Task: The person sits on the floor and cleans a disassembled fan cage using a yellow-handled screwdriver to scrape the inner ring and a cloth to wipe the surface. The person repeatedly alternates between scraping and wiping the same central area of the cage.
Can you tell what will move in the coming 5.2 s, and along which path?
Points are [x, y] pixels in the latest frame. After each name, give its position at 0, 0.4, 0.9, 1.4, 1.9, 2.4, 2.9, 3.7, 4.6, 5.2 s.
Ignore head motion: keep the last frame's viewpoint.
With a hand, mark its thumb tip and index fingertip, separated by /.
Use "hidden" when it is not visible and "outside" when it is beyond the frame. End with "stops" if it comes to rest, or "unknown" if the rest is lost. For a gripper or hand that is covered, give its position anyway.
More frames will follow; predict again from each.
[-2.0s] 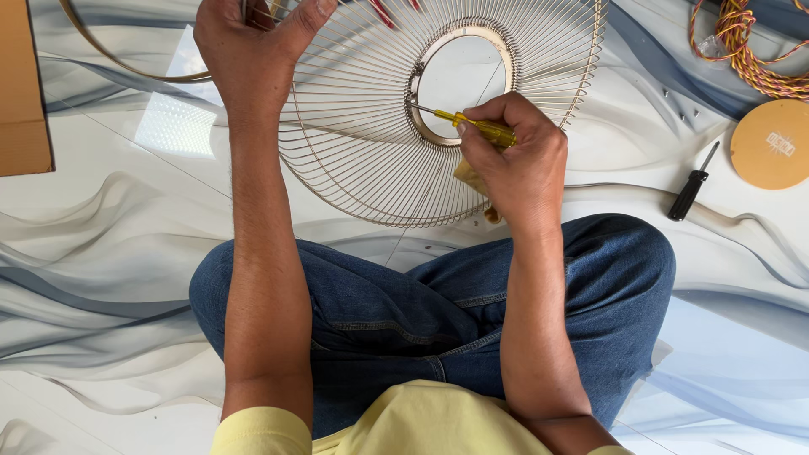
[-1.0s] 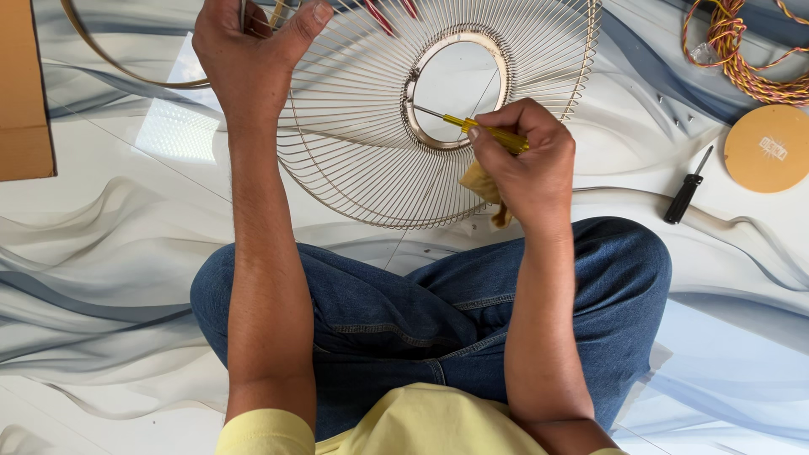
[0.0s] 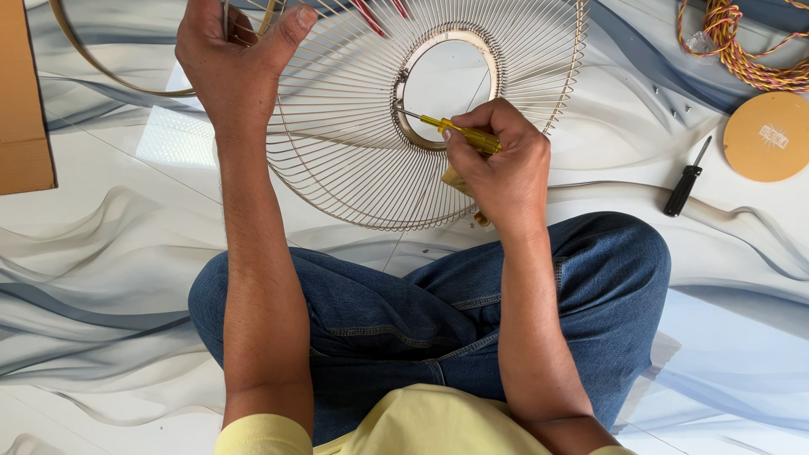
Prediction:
wire fan cage with open centre ring: [427, 90] [426, 89] [425, 88] [423, 86] [418, 86] [417, 86] [414, 86] [411, 71] [431, 54] [429, 60]
yellow-handled screwdriver: [458, 130] [464, 132] [458, 135] [449, 140] [453, 140] [459, 149] [464, 150] [484, 138] [476, 177] [481, 171]
mustard yellow cloth: [459, 182] [462, 186] [460, 185] [445, 187] [457, 190] [466, 194] [470, 195] [481, 192] [446, 206] [449, 206]
left hand: [309, 12]/[259, 15] [308, 12]/[258, 18] [307, 16]/[258, 3] [306, 15]/outside [304, 16]/outside [304, 17]/[258, 1] [302, 19]/outside [294, 5]/outside [325, 13]/outside [328, 14]/outside
right hand: [451, 128]/[459, 124] [456, 129]/[464, 126] [449, 135]/[458, 132] [444, 141]/[451, 138] [447, 136]/[455, 135] [452, 146]/[459, 138] [456, 149]/[464, 141] [472, 135]/[484, 132] [468, 171]/[474, 168] [475, 159]/[478, 161]

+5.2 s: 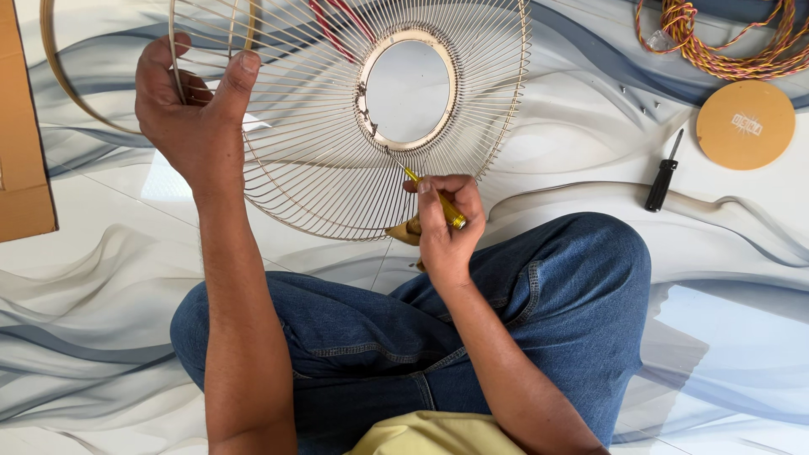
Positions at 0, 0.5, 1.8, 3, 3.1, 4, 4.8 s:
wire fan cage with open centre ring: [369, 91] [380, 98] [364, 105] [368, 104] [368, 102] [369, 113] [371, 113]
yellow-handled screwdriver: [435, 195] [464, 172] [438, 203] [432, 176] [434, 177] [436, 178] [436, 183]
mustard yellow cloth: [406, 233] [430, 223] [425, 245] [448, 236] [449, 235] [428, 232] [422, 235]
left hand: [256, 58]/[200, 49] [266, 63]/[208, 47] [269, 89]/[201, 55] [262, 84]/[194, 48] [260, 83]/[196, 47] [258, 80]/[219, 65] [259, 78]/[218, 62]
right hand: [427, 183]/[431, 185] [462, 165]/[465, 172] [426, 193]/[426, 193] [431, 172]/[429, 168] [434, 172]/[430, 168] [431, 167]/[429, 171] [430, 174]/[430, 176]

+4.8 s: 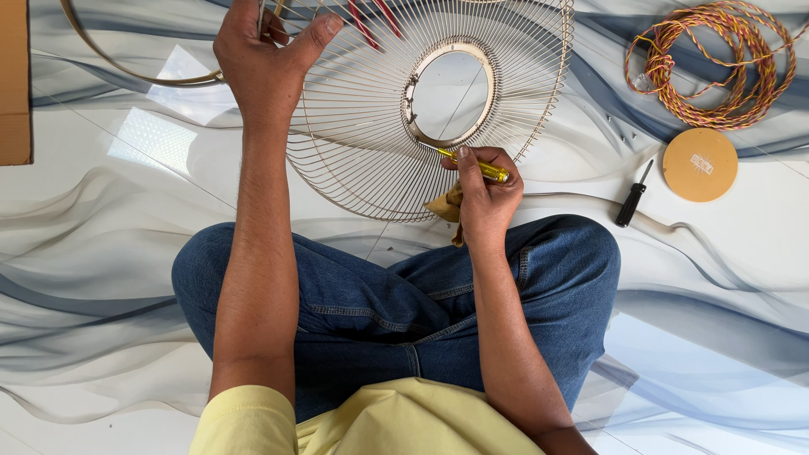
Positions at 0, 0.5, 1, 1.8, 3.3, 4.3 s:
wire fan cage with open centre ring: [427, 86] [429, 84] [398, 86] [410, 87] [408, 98] [417, 103]
yellow-handled screwdriver: [468, 162] [453, 177] [579, 163] [461, 164] [482, 158] [463, 160]
mustard yellow cloth: [446, 207] [429, 203] [527, 192] [441, 215] [459, 209] [461, 213]
left hand: [340, 28]/[301, 6] [340, 29]/[302, 8] [309, 31]/outside [324, 31]/outside [322, 33]/outside [332, 40]/[297, 9]
right hand: [465, 152]/[463, 155] [442, 160]/[442, 166] [574, 148]/[569, 145] [455, 156]/[455, 154] [475, 148]/[475, 143] [454, 154]/[455, 151]

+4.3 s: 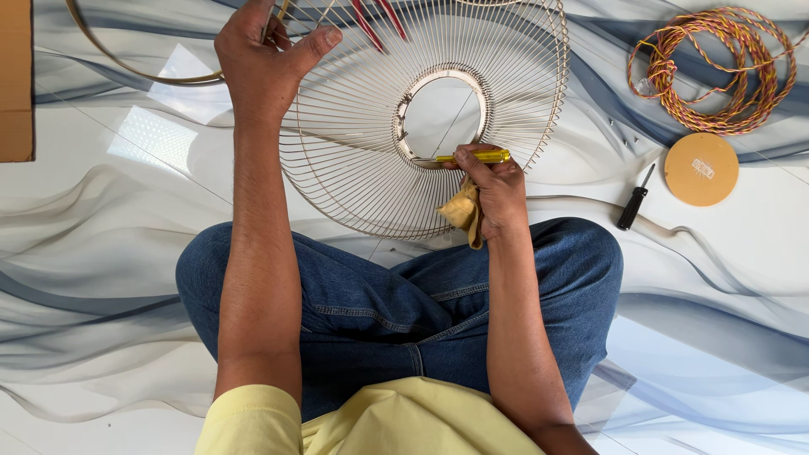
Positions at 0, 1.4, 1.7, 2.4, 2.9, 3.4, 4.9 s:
wire fan cage with open centre ring: [421, 101] [428, 116] [427, 115] [427, 117] [429, 118] [428, 112] [445, 90]
yellow-handled screwdriver: [465, 158] [461, 160] [460, 159] [463, 163] [459, 157] [462, 150] [488, 130]
mustard yellow cloth: [463, 211] [455, 213] [455, 212] [458, 213] [452, 212] [436, 202] [465, 179]
left hand: [338, 38]/[304, 6] [351, 53]/outside [351, 51]/outside [352, 56]/outside [355, 52]/outside [359, 48]/outside [378, 36]/[330, 9]
right hand: [457, 152]/[458, 149] [450, 158]/[453, 150] [453, 156]/[455, 150] [454, 161]/[455, 155] [451, 154]/[454, 149] [455, 144]/[461, 141] [445, 118]/[448, 92]

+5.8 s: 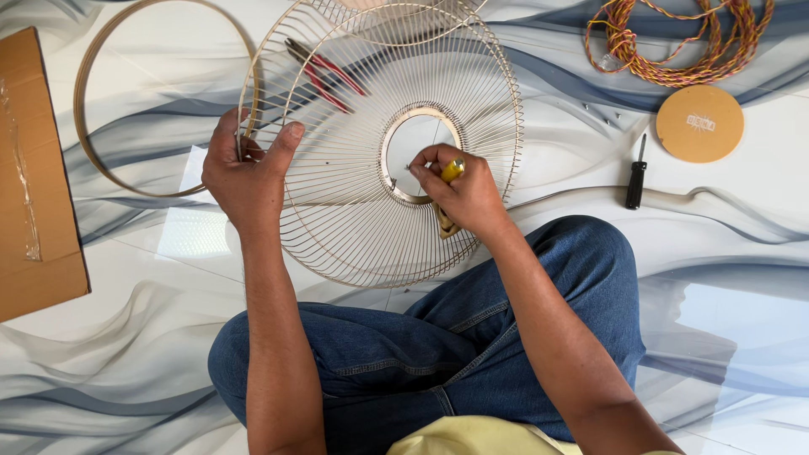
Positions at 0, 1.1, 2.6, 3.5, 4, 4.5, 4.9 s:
wire fan cage with open centre ring: [386, 143] [380, 148] [359, 149] [353, 155] [357, 151] [358, 144] [353, 141]
yellow-handled screwdriver: [450, 172] [424, 194] [527, 142] [453, 157] stops
mustard yellow cloth: [445, 222] [432, 228] [543, 187] [574, 138] [522, 120] [390, 146] [395, 149]
left hand: [302, 125]/[251, 115] [303, 130]/[252, 114] [274, 133]/[230, 129] [274, 136]/[220, 126] [277, 132]/[235, 122] [275, 131]/[223, 115] [279, 134]/[224, 113]
right hand: [415, 171]/[417, 166] [414, 181]/[414, 171] [537, 146]/[547, 139] [644, 78]/[600, 92] [557, 88]/[531, 89] [397, 148]/[380, 141] [402, 145]/[384, 140]

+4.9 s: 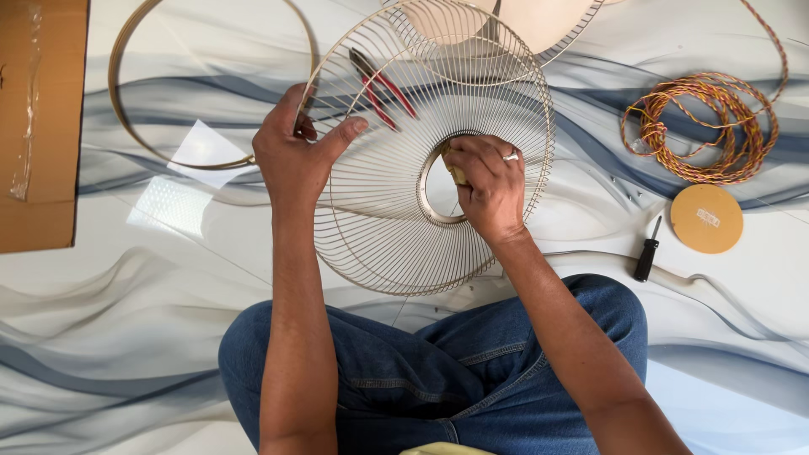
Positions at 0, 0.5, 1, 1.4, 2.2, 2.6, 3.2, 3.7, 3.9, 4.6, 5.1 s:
wire fan cage with open centre ring: [430, 152] [427, 155] [428, 157] [425, 157] [419, 159] [419, 163] [438, 155] [449, 163] stops
mustard yellow cloth: [456, 169] [434, 210] [433, 184] [426, 208] [423, 200] [426, 200] [525, 176] [471, 212] [450, 225] [490, 214] [465, 222]
left hand: [369, 127]/[319, 93] [365, 127]/[315, 93] [362, 126]/[308, 87] [361, 127]/[312, 96] [353, 127]/[303, 97] [356, 132]/[307, 101] [373, 124]/[322, 89] [389, 134]/[339, 91] [388, 130]/[341, 91] [402, 137]/[352, 93] [394, 131]/[347, 93]
right hand: [461, 168]/[452, 159] [435, 211]/[437, 205] [431, 178]/[433, 176] [431, 205]/[417, 196] [434, 202]/[414, 179] [439, 193]/[425, 189] [522, 159]/[517, 149] [448, 200]/[447, 194] [430, 218]/[436, 226] [485, 207]/[494, 188] [459, 221]/[460, 195]

